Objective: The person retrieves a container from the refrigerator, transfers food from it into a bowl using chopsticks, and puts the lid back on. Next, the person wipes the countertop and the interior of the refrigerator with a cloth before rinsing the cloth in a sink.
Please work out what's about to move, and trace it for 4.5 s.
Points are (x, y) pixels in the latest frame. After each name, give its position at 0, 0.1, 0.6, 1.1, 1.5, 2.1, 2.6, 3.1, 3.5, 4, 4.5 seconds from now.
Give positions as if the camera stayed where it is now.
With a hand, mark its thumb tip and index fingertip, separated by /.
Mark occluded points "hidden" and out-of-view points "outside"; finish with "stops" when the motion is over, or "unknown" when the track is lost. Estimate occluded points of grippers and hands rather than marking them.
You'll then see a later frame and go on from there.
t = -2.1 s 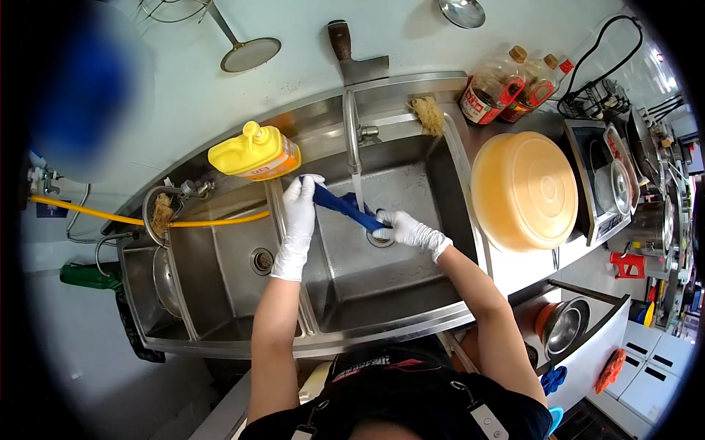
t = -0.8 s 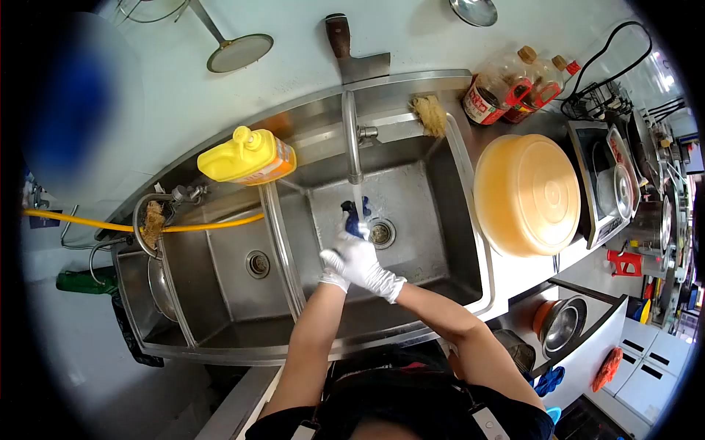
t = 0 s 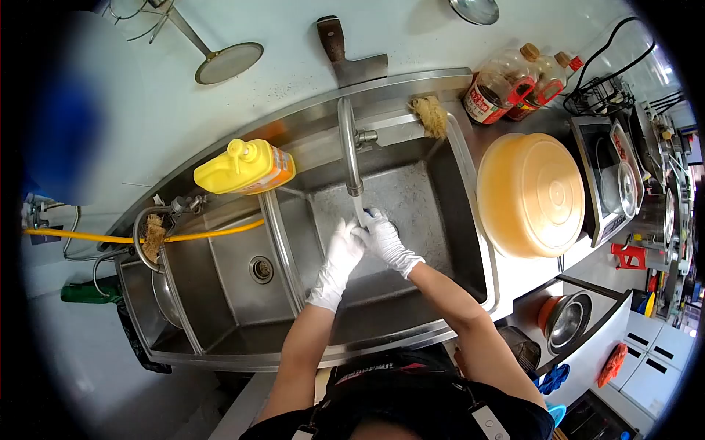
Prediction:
dark blue cloth: (367, 217) (365, 216) (362, 233) (368, 246) (366, 223) (356, 229) (358, 237) (357, 223) (360, 223) (374, 214) (371, 234)
left hand: (338, 218)/(361, 216) (339, 215)/(363, 215) (349, 216)/(365, 214) (345, 218)/(360, 226) (336, 219)/(356, 215) (343, 213)/(359, 212) (348, 218)/(366, 221) (331, 202)/(358, 203) (339, 203)/(351, 201) (354, 207)/(367, 218) (363, 223)/(378, 230)
right hand: (356, 231)/(356, 211) (356, 231)/(352, 215) (337, 256)/(346, 251) (367, 217)/(373, 225) (344, 231)/(352, 215) (346, 250)/(346, 242) (353, 227)/(359, 231) (385, 194)/(393, 195) (348, 241)/(360, 206) (360, 234)/(360, 220) (368, 209)/(357, 216)

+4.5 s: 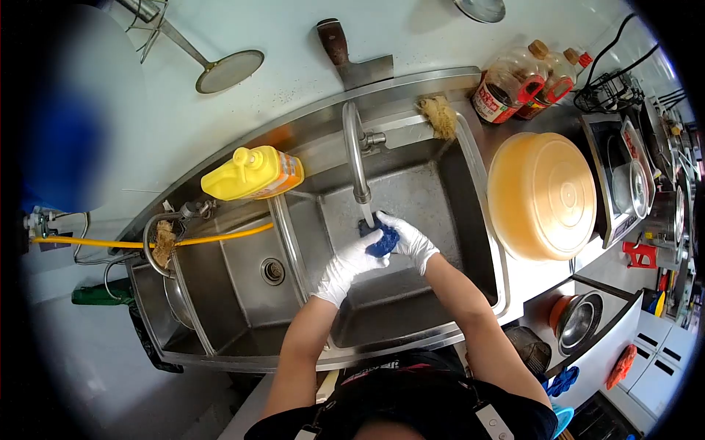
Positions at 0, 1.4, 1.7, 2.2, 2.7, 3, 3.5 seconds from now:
dark blue cloth: (381, 238) (373, 225) (373, 225) (382, 247) (372, 286) (366, 287) (359, 323)
left hand: (372, 228)/(387, 233) (361, 209)/(384, 219) (364, 214)/(384, 223) (373, 244)/(402, 248) (386, 295)/(382, 299) (373, 292)/(364, 288) (365, 330)/(372, 319)
right hand: (377, 213)/(367, 219) (389, 154)/(378, 135) (381, 138)/(383, 131) (392, 224)/(369, 228) (357, 254)/(344, 257) (355, 251)/(351, 265) (345, 305)/(331, 293)

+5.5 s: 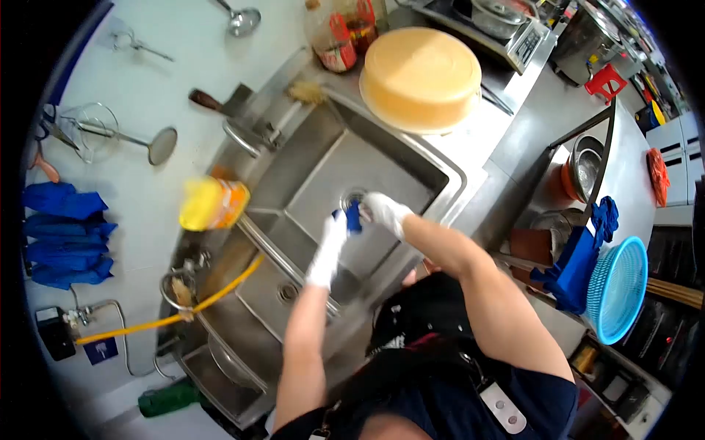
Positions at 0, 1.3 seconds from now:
dark blue cloth: (350, 217) (560, 272)
left hand: (346, 210)/(351, 217) (566, 257)/(565, 259)
right hand: (349, 190)/(349, 203) (582, 339)/(576, 335)

